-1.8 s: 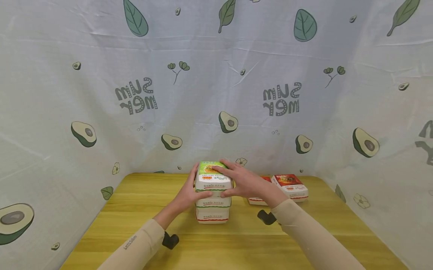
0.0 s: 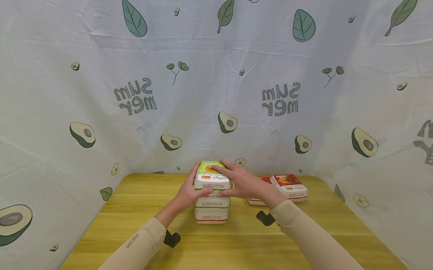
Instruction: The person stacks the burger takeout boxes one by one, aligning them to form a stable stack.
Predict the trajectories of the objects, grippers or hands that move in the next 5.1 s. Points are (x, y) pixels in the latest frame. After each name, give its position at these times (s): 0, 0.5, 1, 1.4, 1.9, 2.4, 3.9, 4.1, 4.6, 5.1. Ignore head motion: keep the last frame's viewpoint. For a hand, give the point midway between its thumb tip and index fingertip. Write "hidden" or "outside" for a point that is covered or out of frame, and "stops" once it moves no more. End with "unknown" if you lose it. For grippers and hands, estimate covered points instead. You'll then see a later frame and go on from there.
right hand: (223, 182) (225, 181) (238, 181) (248, 181) (254, 184) (256, 185) (260, 194) stops

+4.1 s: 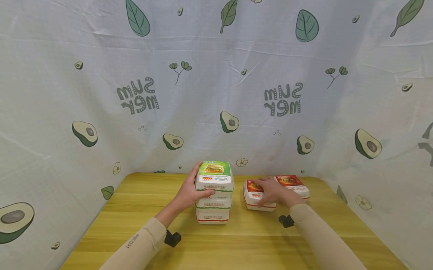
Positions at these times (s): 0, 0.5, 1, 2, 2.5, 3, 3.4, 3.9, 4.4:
red and white burger box: (259, 195) (259, 195) (259, 195) (259, 195) (259, 193) (256, 188) (255, 184) (256, 179) (257, 176)
right hand: (261, 195) (261, 196) (261, 196) (262, 195) (261, 192) (259, 186) (258, 183) (260, 179) (261, 175)

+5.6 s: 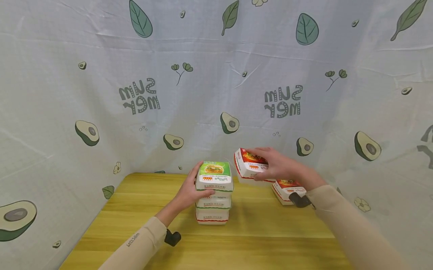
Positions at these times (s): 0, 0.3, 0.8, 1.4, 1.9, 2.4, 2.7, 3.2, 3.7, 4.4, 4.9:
red and white burger box: (254, 165) (252, 163) (245, 159) (236, 160) (229, 160) (224, 161) (221, 162) (220, 163) (219, 162) (216, 162) (214, 163)
right hand: (258, 165) (255, 162) (249, 159) (239, 159) (231, 159) (227, 160) (225, 162) (227, 163) (226, 163) (222, 163) (220, 164)

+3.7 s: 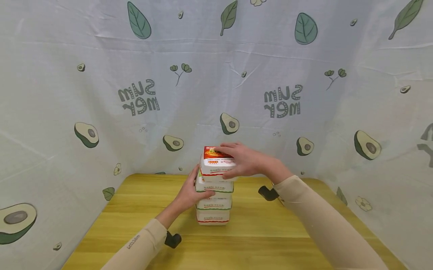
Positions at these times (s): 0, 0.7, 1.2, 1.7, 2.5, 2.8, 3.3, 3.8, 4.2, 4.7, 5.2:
left hand: (216, 177) (217, 179) (216, 180) (217, 180) (211, 164) (212, 160) stops
right hand: (226, 164) (222, 164) (220, 164) (221, 164) (221, 165) (221, 164) (220, 165) (225, 161) (242, 153) (262, 158) (276, 168)

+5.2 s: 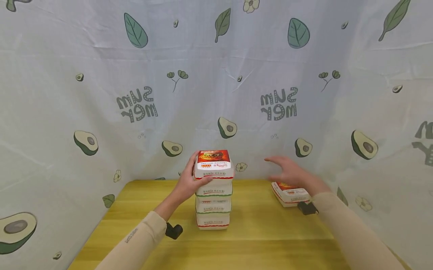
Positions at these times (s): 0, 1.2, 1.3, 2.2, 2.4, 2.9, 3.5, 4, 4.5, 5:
right hand: (274, 170) (291, 191) (291, 191) (294, 195) stops

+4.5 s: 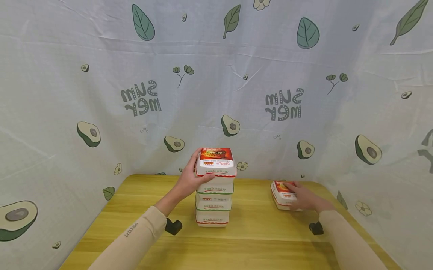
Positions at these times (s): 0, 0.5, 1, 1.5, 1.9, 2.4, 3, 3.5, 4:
red and white burger box: (289, 196) (289, 196) (289, 195) (289, 194) (287, 190) (284, 185) (282, 181) (279, 177) (276, 175)
right hand: (296, 198) (296, 198) (296, 197) (296, 195) (295, 191) (293, 187) (291, 183) (290, 180) (287, 177)

